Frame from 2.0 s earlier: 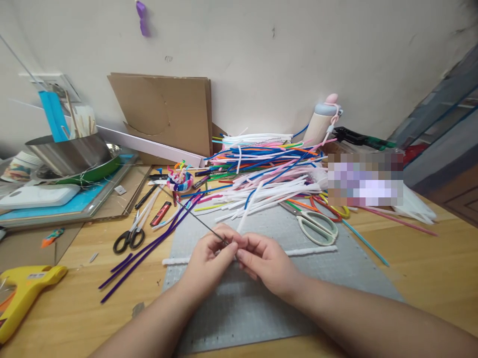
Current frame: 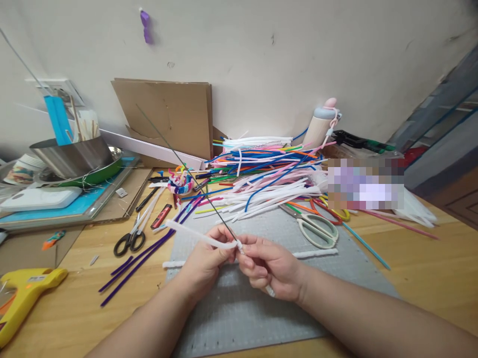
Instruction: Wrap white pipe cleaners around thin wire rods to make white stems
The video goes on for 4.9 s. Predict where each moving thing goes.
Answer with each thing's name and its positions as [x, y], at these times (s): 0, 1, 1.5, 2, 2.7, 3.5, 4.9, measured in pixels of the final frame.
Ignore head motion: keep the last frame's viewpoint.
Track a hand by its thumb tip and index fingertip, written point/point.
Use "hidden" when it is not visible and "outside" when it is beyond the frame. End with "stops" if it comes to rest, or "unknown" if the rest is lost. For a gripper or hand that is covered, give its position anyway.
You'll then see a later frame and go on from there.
thin dark wire rod: [205, 196] [200, 219] [210, 187] [216, 211] [184, 224] [213, 185] [204, 208]
white pipe cleaner: [217, 243] [225, 224] [220, 234] [248, 244] [226, 228] [222, 247] [215, 247]
left hand: [239, 244]/[233, 242] [238, 241]/[228, 228] [231, 235]/[229, 233] [236, 242]/[237, 242] [236, 243]/[236, 242] [240, 241]/[235, 242] [237, 239]/[230, 247]
right hand: [242, 250]/[239, 246] [238, 251]/[237, 246] [245, 241]/[241, 237] [240, 239]/[236, 237] [236, 259]/[233, 261] [245, 239]/[241, 233] [238, 245]/[243, 256]

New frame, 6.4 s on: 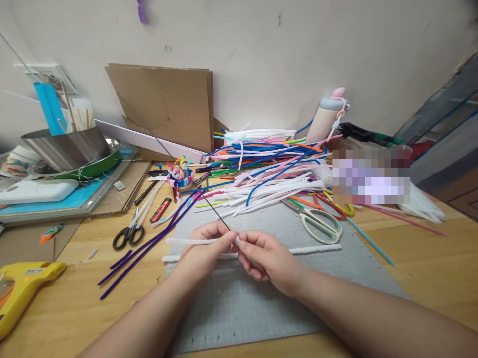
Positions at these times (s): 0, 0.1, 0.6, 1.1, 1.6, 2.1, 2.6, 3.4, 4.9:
thin dark wire rod: [207, 201] [208, 187] [218, 178] [216, 190] [196, 211] [200, 181] [220, 184] [211, 205] [211, 205]
white pipe cleaner: [217, 242] [219, 243] [225, 236] [233, 235] [236, 227] [236, 231] [236, 227] [229, 248] [228, 235]
left hand: [238, 233]/[233, 242] [241, 237]/[235, 246] [239, 238]/[240, 231] [238, 237]/[235, 241] [238, 239]/[233, 230] [232, 231]/[233, 233] [234, 234]/[238, 234] [238, 237]/[231, 249] [235, 232]/[230, 243]
right hand: [237, 239]/[240, 253] [237, 240]/[237, 255] [244, 234]/[243, 243] [241, 240]/[240, 249] [234, 248]/[242, 265] [242, 238]/[236, 240] [245, 230]/[241, 223] [238, 240]/[238, 237] [241, 236]/[241, 234]

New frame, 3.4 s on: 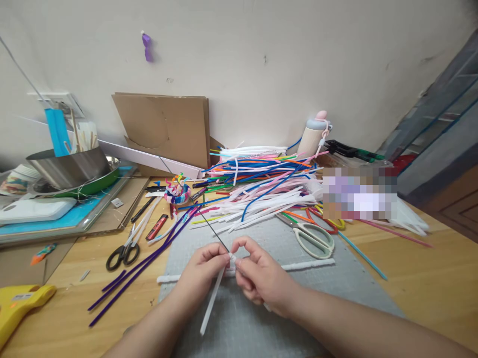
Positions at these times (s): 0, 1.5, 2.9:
white pipe cleaner: [225, 266] [223, 254] [229, 261]
left hand: [233, 255]/[226, 268] [230, 251]/[226, 262] [231, 255]/[226, 255]

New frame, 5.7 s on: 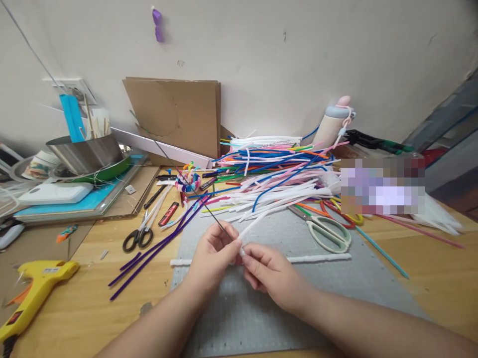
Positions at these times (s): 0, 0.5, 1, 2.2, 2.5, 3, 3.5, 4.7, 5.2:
thin dark wire rod: [210, 213] [211, 195] [225, 194] [210, 221] [211, 215] [230, 195] [228, 202] [224, 213] [214, 217]
white pipe cleaner: [243, 237] [245, 242] [240, 237] [250, 245] [244, 248] [248, 233] [243, 236] [248, 245] [243, 238]
left hand: [244, 241]/[236, 239] [240, 239]/[242, 242] [237, 235]/[243, 234] [249, 248]/[246, 243] [246, 250]/[249, 248] [234, 230]/[238, 234] [243, 238]/[239, 237] [245, 241]/[237, 239] [248, 244]/[234, 239]
right hand: [241, 256]/[242, 272] [251, 250]/[246, 264] [252, 242]/[248, 254] [245, 257]/[244, 271] [250, 258]/[247, 274] [254, 238]/[250, 248] [251, 242]/[248, 253] [247, 247]/[247, 260] [244, 254]/[244, 267]

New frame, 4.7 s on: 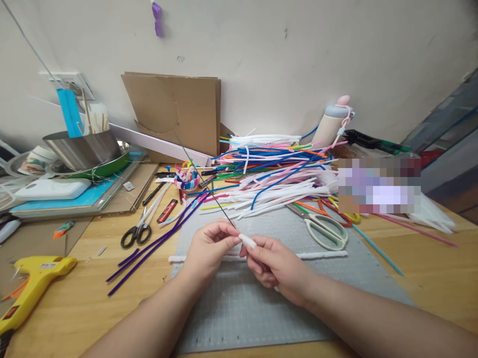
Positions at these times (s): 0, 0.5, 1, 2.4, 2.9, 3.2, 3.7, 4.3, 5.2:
thin dark wire rod: [223, 210] [213, 214] [219, 214] [225, 205] [227, 211] [223, 219] [210, 231] [231, 205] [227, 209]
white pipe cleaner: [246, 242] [241, 235] [242, 244] [240, 234] [242, 238] [242, 242] [239, 251] [246, 232] [244, 238]
left hand: [243, 237]/[235, 236] [246, 241]/[233, 236] [238, 237]/[243, 237] [233, 236]/[239, 235] [240, 235]/[235, 239] [243, 240]/[238, 239] [240, 240]/[242, 241] [222, 221]/[234, 226] [236, 234]/[235, 235]
right hand: [245, 243]/[244, 257] [242, 250]/[242, 264] [244, 248]/[243, 263] [247, 241]/[245, 251] [249, 245]/[247, 258] [246, 249]/[245, 264] [240, 256]/[243, 271] [251, 239]/[246, 250] [251, 246]/[248, 258]

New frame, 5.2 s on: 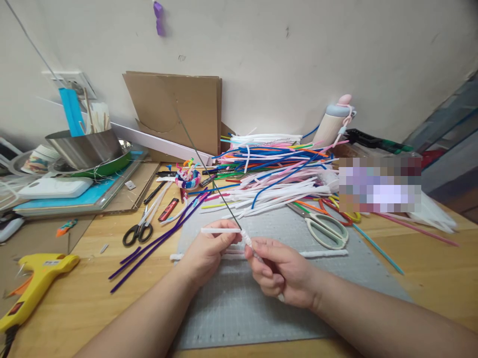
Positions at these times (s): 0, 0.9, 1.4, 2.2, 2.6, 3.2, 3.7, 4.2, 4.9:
thin dark wire rod: [229, 208] [225, 216] [233, 204] [226, 218] [216, 227] [215, 228] [213, 233] [236, 210] [226, 219]
white pipe cleaner: [245, 237] [243, 241] [247, 231] [245, 243] [241, 248] [239, 249] [239, 255] [246, 230] [244, 242]
left hand: [237, 233]/[236, 233] [235, 233]/[237, 244] [235, 228]/[241, 225] [242, 238]/[235, 240] [245, 232]/[249, 240] [243, 239]/[247, 237] [238, 255]/[232, 245] [239, 231]/[237, 226] [242, 234]/[232, 233]
right hand: [251, 245]/[248, 256] [249, 247]/[248, 260] [254, 239]/[249, 248] [248, 250]/[247, 262] [243, 253]/[242, 265] [242, 253]/[241, 269] [243, 257]/[241, 274] [251, 239]/[247, 249] [245, 244]/[243, 258]

